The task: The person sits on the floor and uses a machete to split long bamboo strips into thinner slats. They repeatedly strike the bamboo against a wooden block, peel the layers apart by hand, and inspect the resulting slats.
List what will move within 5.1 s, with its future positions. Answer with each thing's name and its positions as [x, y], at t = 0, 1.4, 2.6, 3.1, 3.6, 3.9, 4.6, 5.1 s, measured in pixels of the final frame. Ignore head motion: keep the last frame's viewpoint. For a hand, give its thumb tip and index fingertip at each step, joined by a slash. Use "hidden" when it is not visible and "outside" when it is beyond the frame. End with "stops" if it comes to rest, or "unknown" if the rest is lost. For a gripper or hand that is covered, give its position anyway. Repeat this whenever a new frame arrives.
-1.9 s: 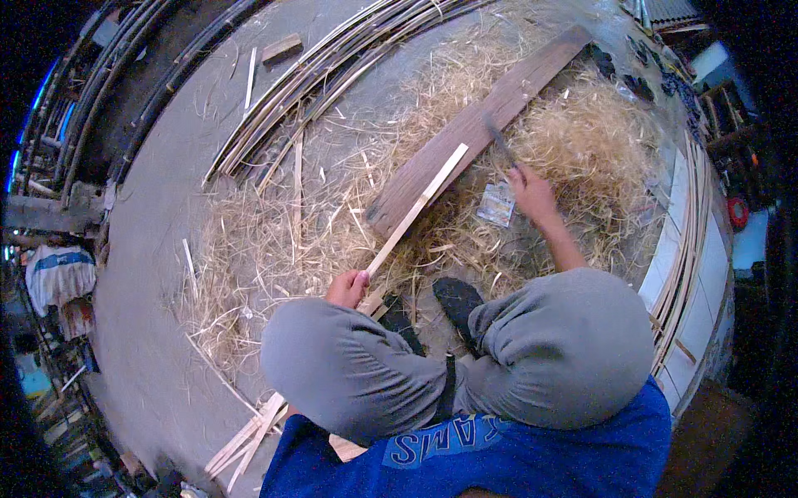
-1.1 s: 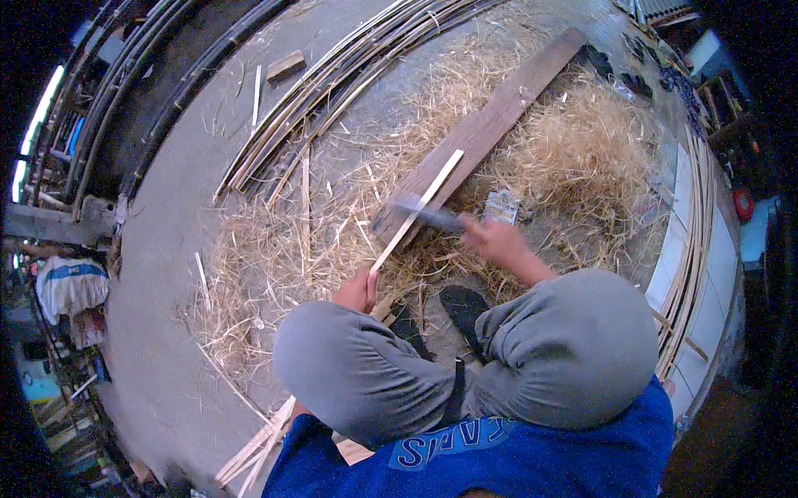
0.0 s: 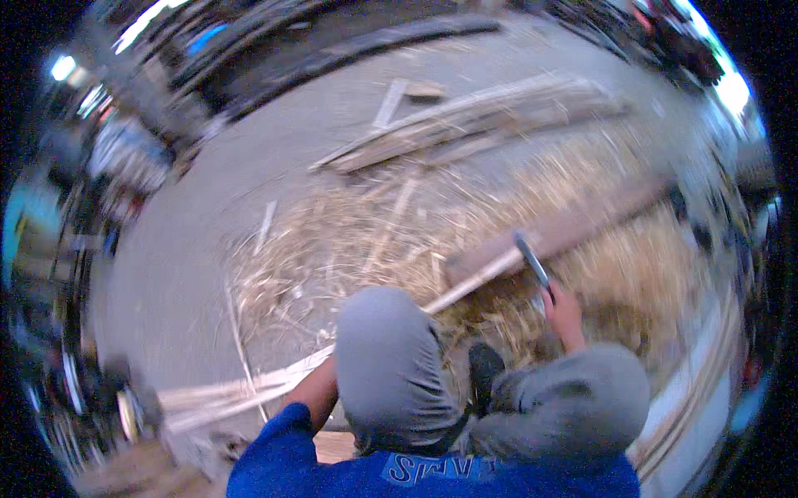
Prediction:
machete: [534, 264] [549, 282] stops
long pale split bamboo strips: [439, 303] [339, 317] [316, 359] [279, 372] [284, 369] [273, 362] [235, 253] [216, 222]
left hand: [407, 316]/[403, 327] [378, 307]/[374, 314] [334, 359]/[325, 367] [285, 382]/[285, 392] [279, 363]/[284, 364] [245, 359]/[252, 358] [181, 335]/[185, 322] [168, 347]/[166, 328]
right hand: [542, 292]/[546, 283] [561, 206]/[546, 207] [512, 289]/[509, 295] [566, 298]/[563, 289] [598, 344]/[595, 340] [590, 360]/[586, 354] [588, 360]/[579, 358] [599, 358]/[589, 356]

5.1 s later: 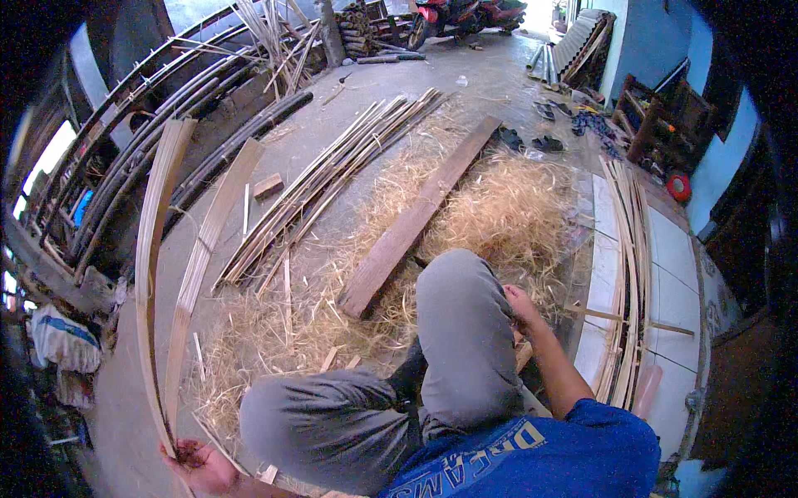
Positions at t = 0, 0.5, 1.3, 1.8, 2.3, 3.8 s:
long pale split bamboo strips: [160, 342] [137, 282] [405, 184] [473, 272] [490, 304] [375, 328]
left hand: [168, 457]/[159, 442] [160, 441]/[151, 411] [356, 235]/[367, 210] [366, 357]/[350, 332] [411, 410]/[398, 381] [223, 391]/[222, 382]
right hand: [501, 287]/[494, 292] [536, 240]/[526, 243] [386, 321]/[373, 305] [514, 207]/[503, 221] [560, 205]/[556, 221] [551, 180]/[548, 198]

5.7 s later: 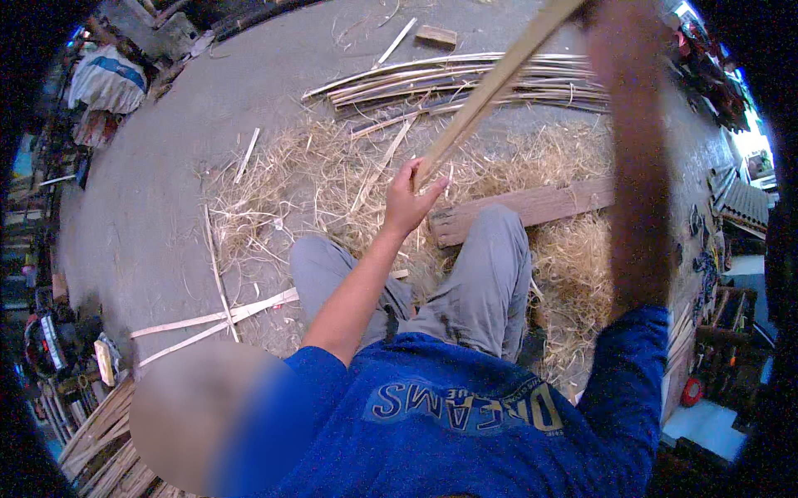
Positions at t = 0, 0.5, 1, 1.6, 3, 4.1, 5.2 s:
long pale split bamboo strips: [499, 81] [462, 64] [439, 179] [364, 240] [394, 257] [373, 263] [405, 280]
thin bamboo fibre tie: hidden hidden hidden hidden hidden [358, 202] [400, 288]
left hand: [439, 178]/[429, 170] [386, 187]/[377, 185] [288, 297]/[266, 280] [261, 394]/[234, 375] [375, 292]/[371, 289] [369, 269]/[363, 279] [399, 287]/[402, 294]
right hand: [528, 17]/[534, 36] [424, 59]/[418, 60] [606, 67]/[590, 61] [380, 201]/[372, 227] [412, 204]/[408, 232] [359, 196]/[355, 194] [411, 289]/[405, 285]

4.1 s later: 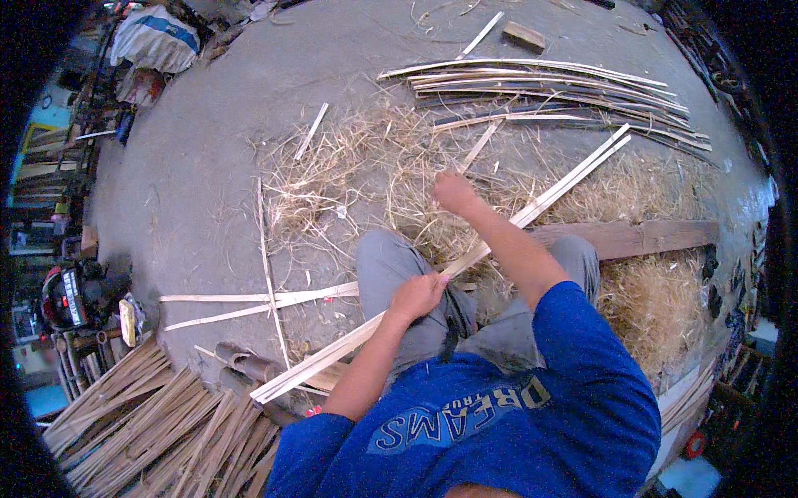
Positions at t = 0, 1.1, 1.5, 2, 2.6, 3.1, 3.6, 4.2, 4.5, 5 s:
long pale split bamboo strips: [449, 271] [486, 302] [518, 291] [510, 300] [529, 296] [524, 297] [528, 286] [548, 306] [549, 303] [547, 295]
thin bamboo fibre tie: [439, 199] [478, 308] [495, 309] [501, 311] [520, 319] [512, 318] [513, 320] [533, 328] [526, 333] [522, 321]
left hand: [444, 278]/[434, 285] [479, 309]/[479, 315] [486, 311]/[491, 311] [495, 309]/[497, 314] [514, 300]/[510, 309] [511, 309]/[504, 315] [513, 314]/[508, 318] [527, 329]/[521, 332] stops
right hand: [441, 193]/[437, 190] [490, 312]/[483, 306] [500, 313]/[507, 303] [516, 309]/[502, 315] [526, 340]/[538, 328] [522, 331]/[524, 332] [522, 328]/[520, 334] [549, 324]/[546, 323] [531, 347]/[527, 355] [531, 332]/[527, 340]

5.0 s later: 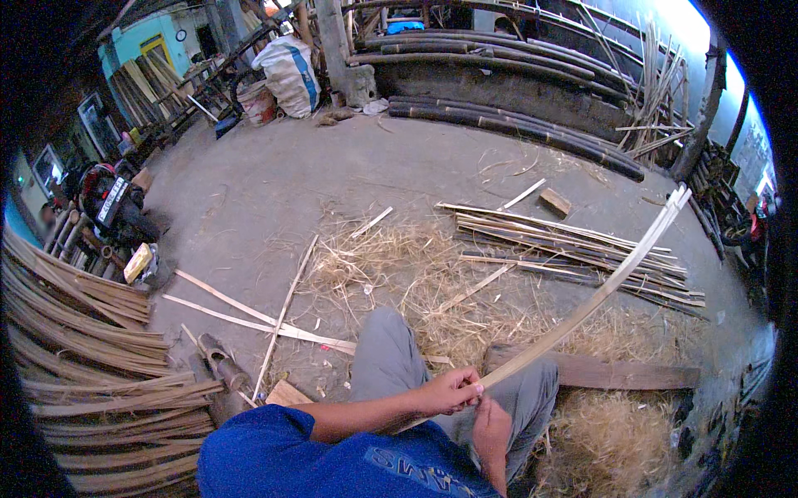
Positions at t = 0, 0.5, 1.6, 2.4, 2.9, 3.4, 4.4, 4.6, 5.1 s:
long pale split bamboo strips: [505, 371] [494, 378] [513, 409] [508, 407] [515, 399] [510, 390] [503, 401] stops
thin bamboo fibre tie: [480, 392] [468, 394] [479, 421] [468, 416] [472, 411] [476, 403] [470, 410] hidden hidden
left hand: [483, 388]/[477, 393] [470, 392]/[463, 400] [526, 404]/[524, 393] [533, 397]/[531, 395] [541, 383]/[540, 384] [531, 372]/[531, 376] [532, 377]/[534, 381] [531, 380]/[532, 383] [488, 410]/[486, 398]
right hand: [486, 401]/[481, 412] [470, 404]/[467, 407] [489, 423]/[488, 423] [485, 419]/[482, 418] [487, 413]/[486, 409] [474, 414]/[476, 408] stops

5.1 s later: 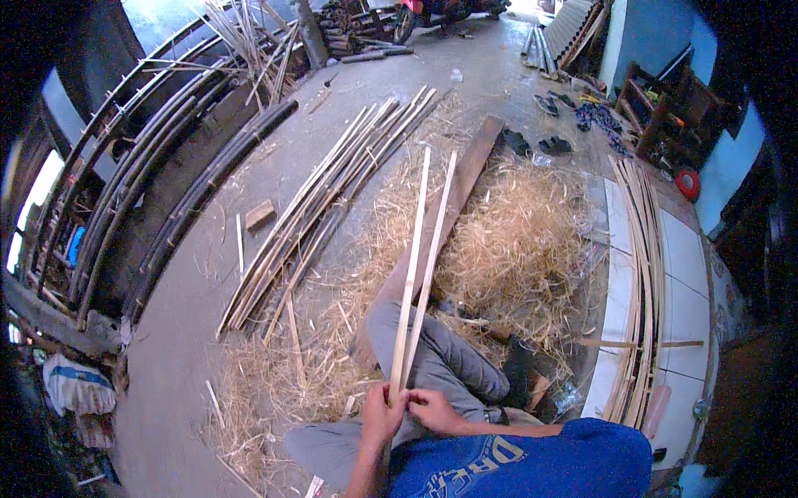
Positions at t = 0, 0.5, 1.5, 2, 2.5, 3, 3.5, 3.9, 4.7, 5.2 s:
long pale split bamboo strips: [401, 367] [387, 366] [400, 401] [385, 392] [368, 397] [367, 384] stops
thin bamboo fibre tie: hidden hidden [398, 420] [387, 424] [370, 422] hidden hidden hidden hidden hidden
left hand: [400, 391]/[390, 388] [381, 392]/[389, 400] [387, 419]/[390, 421] [372, 416]/[378, 418] [377, 426]/[376, 416] [382, 423]/[365, 407] [380, 419]/[375, 403] [374, 418]/[371, 400] [378, 419]/[374, 402] [375, 420]/[379, 410]
right hand: [403, 406]/[399, 400] [400, 406]/[398, 401] [401, 408]/[403, 406] [377, 383]/[372, 385] [365, 376]/[365, 374] [349, 349]/[360, 309] [357, 353]/[355, 334] [372, 393]/[364, 375] [381, 413]/[363, 394] [377, 412]/[370, 399]

